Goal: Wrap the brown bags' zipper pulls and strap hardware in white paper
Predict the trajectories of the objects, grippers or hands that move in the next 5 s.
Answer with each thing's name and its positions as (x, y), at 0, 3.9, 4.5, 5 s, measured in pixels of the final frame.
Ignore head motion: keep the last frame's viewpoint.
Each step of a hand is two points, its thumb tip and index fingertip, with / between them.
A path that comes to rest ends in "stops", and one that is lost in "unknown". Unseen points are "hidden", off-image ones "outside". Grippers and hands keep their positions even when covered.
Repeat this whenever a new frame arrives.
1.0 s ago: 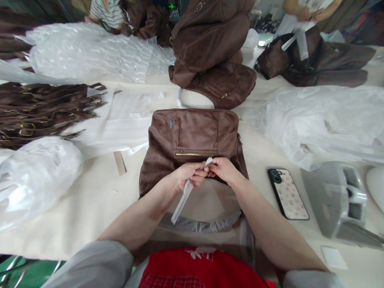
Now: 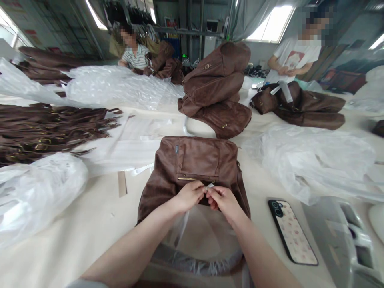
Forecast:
brown shoulder bag with gold zipper pull: (223, 118) hidden (222, 176) (197, 188)

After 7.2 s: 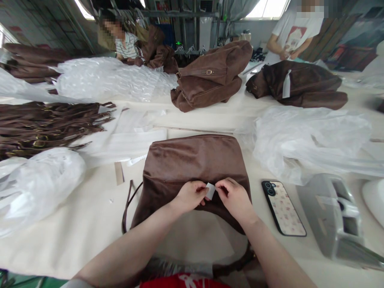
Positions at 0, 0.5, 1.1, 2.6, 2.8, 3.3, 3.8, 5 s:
left hand: (208, 191)/(210, 195) (208, 196)/(211, 201) (203, 191)/(207, 198) (202, 189)/(205, 193) (203, 190)/(205, 192) (201, 188)/(206, 190) (199, 196)/(203, 190) unknown
right hand: (220, 187)/(217, 190) (217, 186)/(214, 185) (212, 190)/(208, 190) (206, 188)/(205, 191) (209, 185)/(205, 189) (205, 188)/(202, 194) (206, 185)/(206, 195) outside/(369, 246)

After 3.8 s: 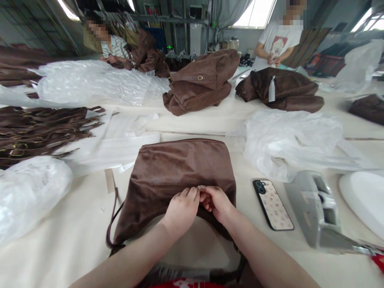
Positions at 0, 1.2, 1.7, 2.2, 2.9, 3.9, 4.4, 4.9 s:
piece of clear tape: hidden (339, 230) (361, 250) (275, 218) (196, 189) stops
right hand: (200, 187)/(201, 197) (360, 237)/(346, 233) (374, 263)/(365, 262) unknown

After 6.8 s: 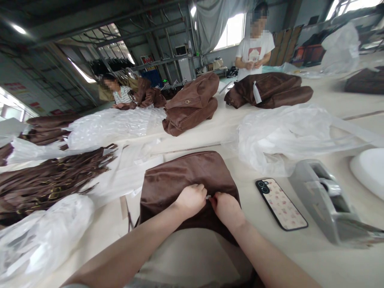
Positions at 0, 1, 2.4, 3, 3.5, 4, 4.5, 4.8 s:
brown shoulder bag with gold zipper pull: (187, 184) (187, 184) (184, 195) (191, 167) (193, 171) stops
long white paper strip: hidden hidden hidden hidden (285, 146) (272, 161) (179, 232) (134, 255)
left hand: (203, 197)/(203, 199) (189, 214)/(182, 176) (125, 189)/(138, 184) (167, 177)/(166, 178) unknown
right hand: (212, 198)/(215, 202) (204, 201)/(201, 202) (233, 206)/(237, 191) (234, 176)/(231, 167) (286, 150)/(284, 146) (266, 168)/(267, 171) outside (156, 281)/(163, 277)

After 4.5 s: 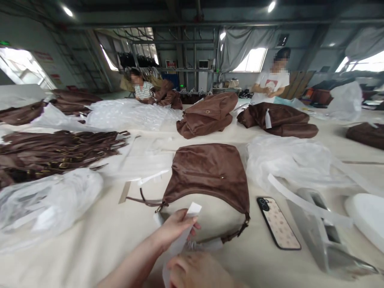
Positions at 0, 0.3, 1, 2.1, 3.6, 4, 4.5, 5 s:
long white paper strip: (187, 224) (147, 233) (141, 239) (125, 267) (133, 258) (143, 246) (142, 255) (141, 257)
left hand: (200, 215)/(198, 220) (159, 205)/(158, 219) (156, 224)/(153, 232) (139, 258)/(136, 265) (151, 239)/(141, 258) (154, 233)/(140, 252) (146, 244)/(137, 268) (147, 244)/(139, 265)
right hand: outside/(174, 283) (165, 259)/(170, 259) (160, 208)/(157, 222) (168, 202)/(170, 207) (157, 218)/(164, 226) (163, 211)/(167, 220) (160, 214)/(158, 225) (161, 214)/(165, 230)

